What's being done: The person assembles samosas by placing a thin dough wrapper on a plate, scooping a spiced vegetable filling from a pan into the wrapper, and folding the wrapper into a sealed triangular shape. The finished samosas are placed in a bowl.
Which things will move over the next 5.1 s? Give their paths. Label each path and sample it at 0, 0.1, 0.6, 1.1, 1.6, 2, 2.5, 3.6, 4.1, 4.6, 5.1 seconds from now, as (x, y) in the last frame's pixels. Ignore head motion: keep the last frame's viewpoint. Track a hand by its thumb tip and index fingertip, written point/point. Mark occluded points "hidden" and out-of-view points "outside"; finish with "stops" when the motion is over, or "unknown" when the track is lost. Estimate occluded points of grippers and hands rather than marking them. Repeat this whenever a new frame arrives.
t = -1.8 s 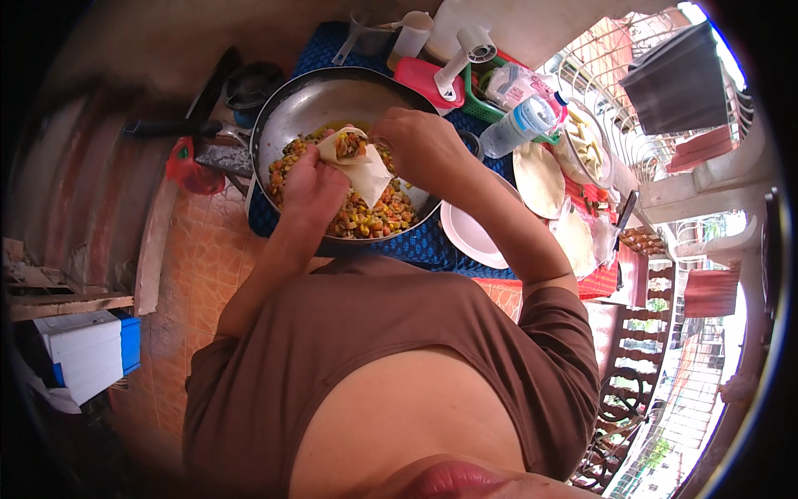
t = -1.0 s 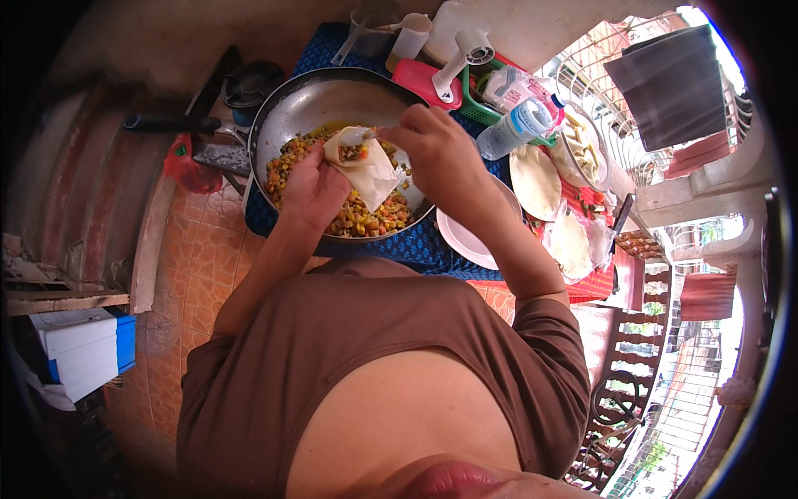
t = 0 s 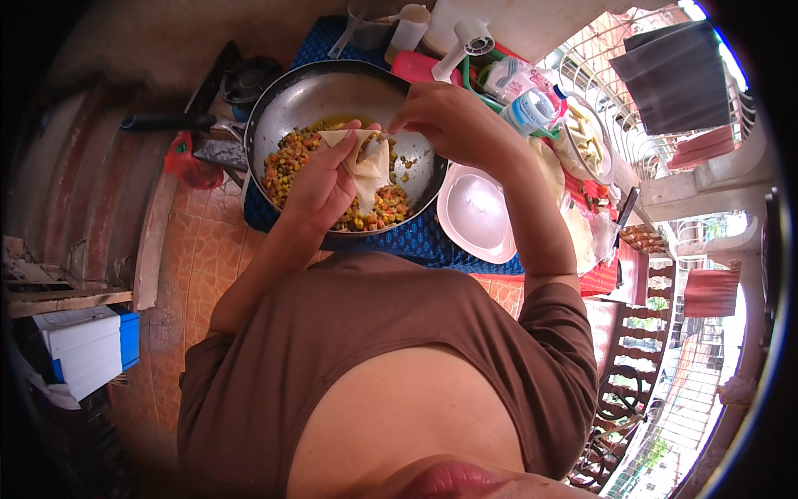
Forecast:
thin dough samosa wrapper: (362, 163) (362, 165) (368, 163) (368, 165) (368, 165) (364, 164) (366, 162) (421, 156) (487, 227) (486, 219) (483, 211)
metal spoon: (375, 142) (373, 142) (372, 128) (363, 140) (373, 131) (359, 137) (372, 135) hidden (480, 183) stops
left hand: (349, 132)/(358, 124) (350, 133)/(358, 125) (332, 132)/(347, 126) (332, 134)/(348, 127) (341, 134)/(353, 127) (346, 134)/(355, 128) (345, 131)/(356, 125) (405, 135)/(417, 124) (495, 206)/(495, 201) (493, 211)/(489, 205) (485, 212)/(482, 201)
right hand: (411, 126)/(396, 125) (407, 126)/(391, 126) (422, 129)/(401, 121) (409, 142)/(383, 133) (422, 123)/(398, 118) (397, 130)/(379, 127) (412, 129)/(385, 128) (466, 177)/(451, 169) (503, 204)/(485, 205) (497, 204)/(484, 203) (497, 209)/(484, 200)

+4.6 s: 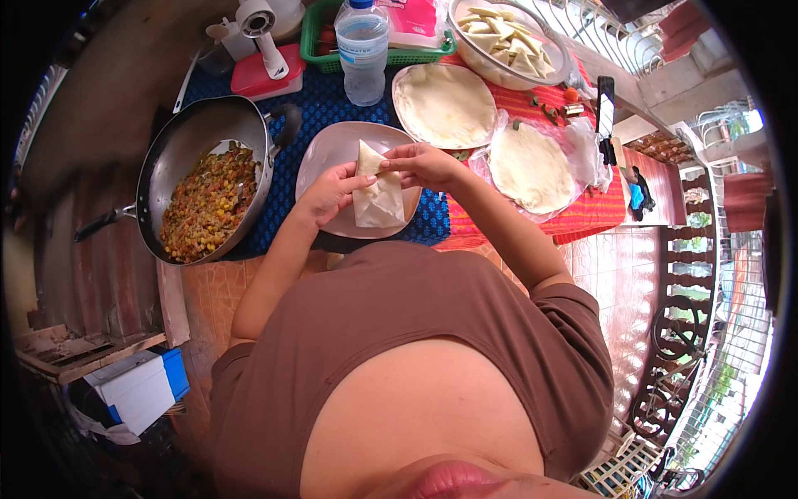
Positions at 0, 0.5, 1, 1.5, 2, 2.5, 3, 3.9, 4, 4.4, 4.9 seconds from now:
thin dough samosa wrapper: (377, 185) (373, 177) (372, 178) (375, 177) (382, 171) (386, 163) (382, 162) (371, 160) (375, 160) (380, 160) (382, 151)
left hand: (373, 175)/(379, 167) (370, 179)/(373, 165) (371, 180)/(372, 167) (365, 175)/(371, 162) (360, 173)/(374, 151) (369, 179)/(376, 144) (378, 162)/(379, 148) (361, 147)/(364, 141) (362, 145)/(366, 137) (374, 149)/(364, 127) (371, 163)/(374, 150)
right hand: (384, 163)/(376, 167) (384, 169)/(376, 163) (383, 171)/(375, 164) (391, 169)/(379, 158) (395, 150)/(378, 133) (393, 168)/(389, 115) (382, 173)/(379, 120) (404, 136)/(394, 119) (405, 138)/(392, 124) (386, 161)/(370, 150) (384, 159)/(371, 144)

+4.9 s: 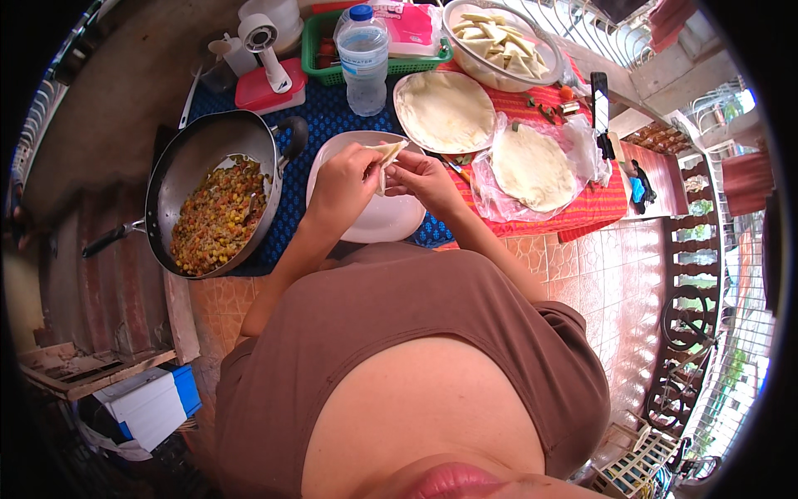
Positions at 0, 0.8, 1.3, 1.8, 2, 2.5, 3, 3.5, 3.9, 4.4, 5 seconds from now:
left hand: (378, 171)/(380, 157) (379, 171)/(375, 162) (375, 168)/(365, 170) (381, 172)/(375, 171) (390, 177)/(380, 176) (385, 179)/(372, 177) (358, 131)/(397, 150) (387, 149)/(406, 156) (379, 146)/(403, 162) (384, 150)/(398, 162) (390, 150)/(393, 156)
right hand: (390, 166)/(377, 152) (386, 164)/(381, 152) (389, 157)/(377, 137) (388, 164)/(378, 142) (389, 163)/(383, 143) (393, 155)/(383, 127) (386, 174)/(380, 130) (394, 168)/(387, 142) (397, 172)/(387, 135) (394, 166)/(383, 146) (402, 170)/(402, 134)

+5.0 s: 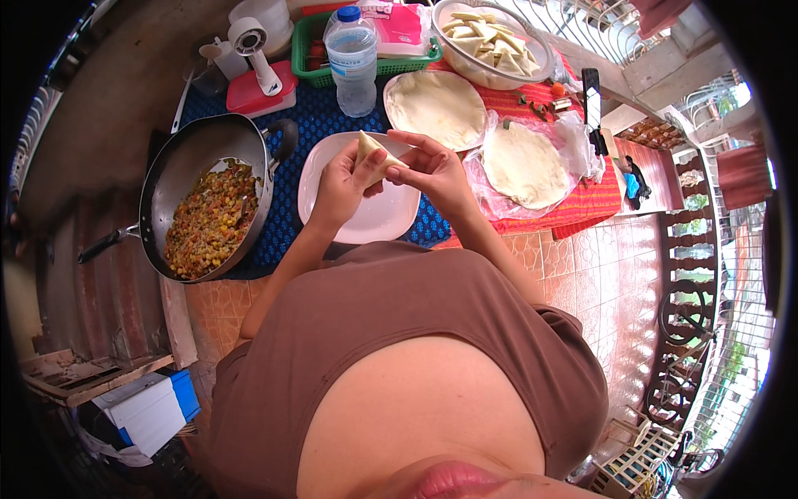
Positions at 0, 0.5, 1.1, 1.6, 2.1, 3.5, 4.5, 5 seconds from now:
thin dough samosa wrapper: (375, 157) (389, 156) (397, 154) (392, 156) (401, 160) hidden hidden hidden
thin dough samosa wrapper: (435, 110) (435, 110) (435, 110) (435, 110) (435, 110) (435, 110) (407, 117) (363, 153)
left hand: (380, 150)/(383, 157) (391, 173)/(378, 143) (380, 171)/(383, 142) (376, 167)/(380, 145) (389, 170)/(389, 149) (371, 205)/(364, 179) (426, 187)/(365, 104) (315, 132)/(328, 121)
right hand: (392, 170)/(392, 134) (396, 159)/(401, 126) (405, 145)/(411, 120) (395, 168)/(407, 125) (406, 173)/(413, 129) (432, 88)/(430, 85) (423, 91)/(422, 91) (410, 147)/(397, 121)

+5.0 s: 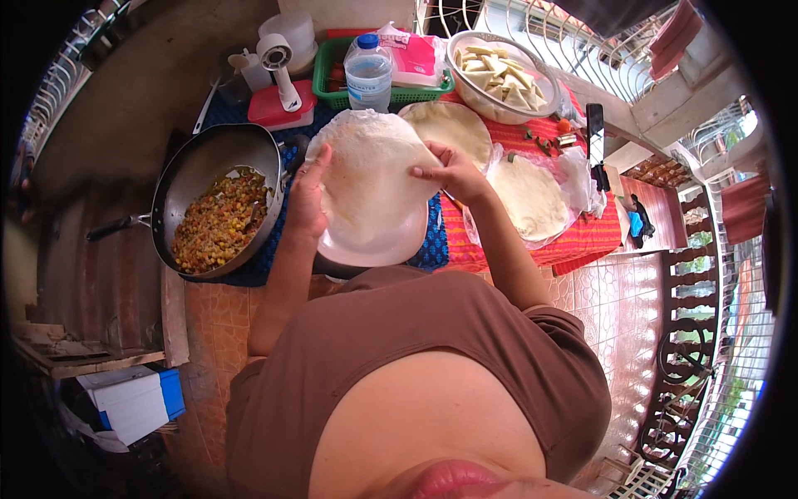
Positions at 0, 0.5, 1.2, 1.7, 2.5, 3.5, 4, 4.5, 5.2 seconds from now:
thin dough samosa wrapper: (370, 175) (371, 220) (365, 210) (366, 213) (365, 211) (364, 225) (363, 224) (374, 223) (372, 224)
left hand: (327, 149)/(340, 141) (331, 233)/(338, 229) (329, 231)/(319, 229) (330, 229)/(319, 229) (379, 255)/(379, 232) (345, 242)/(353, 222) (339, 229)/(351, 209) (368, 248)/(377, 222) (388, 224)/(389, 215)
right hand: (415, 171)/(405, 147) (415, 225)/(409, 221) (408, 230)/(414, 224) (408, 238)/(413, 223) (388, 210)/(383, 190) (397, 224)/(371, 221) (392, 230)/(368, 224) (409, 220)/(384, 203) (404, 218)/(406, 209)

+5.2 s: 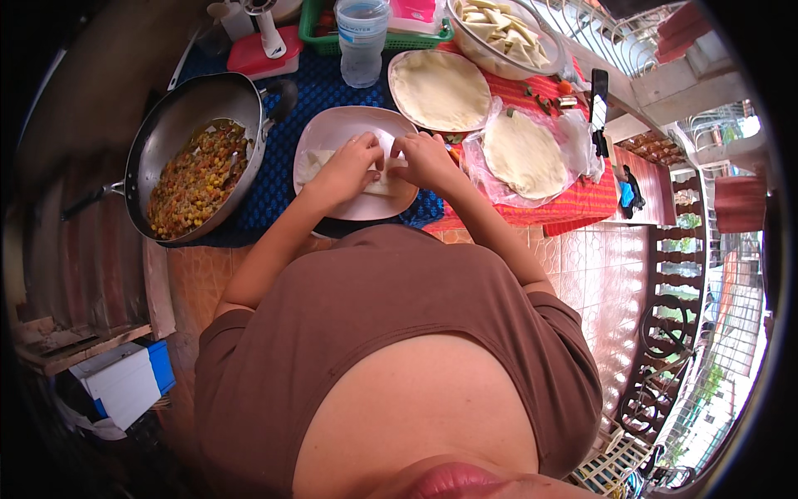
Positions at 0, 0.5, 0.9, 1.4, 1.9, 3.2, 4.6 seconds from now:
thin dough samosa wrapper: (362, 175) (392, 113) (410, 138) (394, 133) (361, 128) (323, 125) (143, 171)
left hand: (380, 175)/(381, 165) (369, 119)/(373, 115) (374, 131)/(386, 123) (361, 126)/(382, 114) (334, 118)/(355, 103) (278, 120)/(306, 94) (111, 187)/(112, 163)
right hand: (396, 169)/(398, 159) (427, 141)/(422, 138) (400, 147)/(384, 136) (384, 135)/(378, 123) (372, 143)/(355, 133) (344, 137)/(331, 125) (257, 136)/(251, 138)

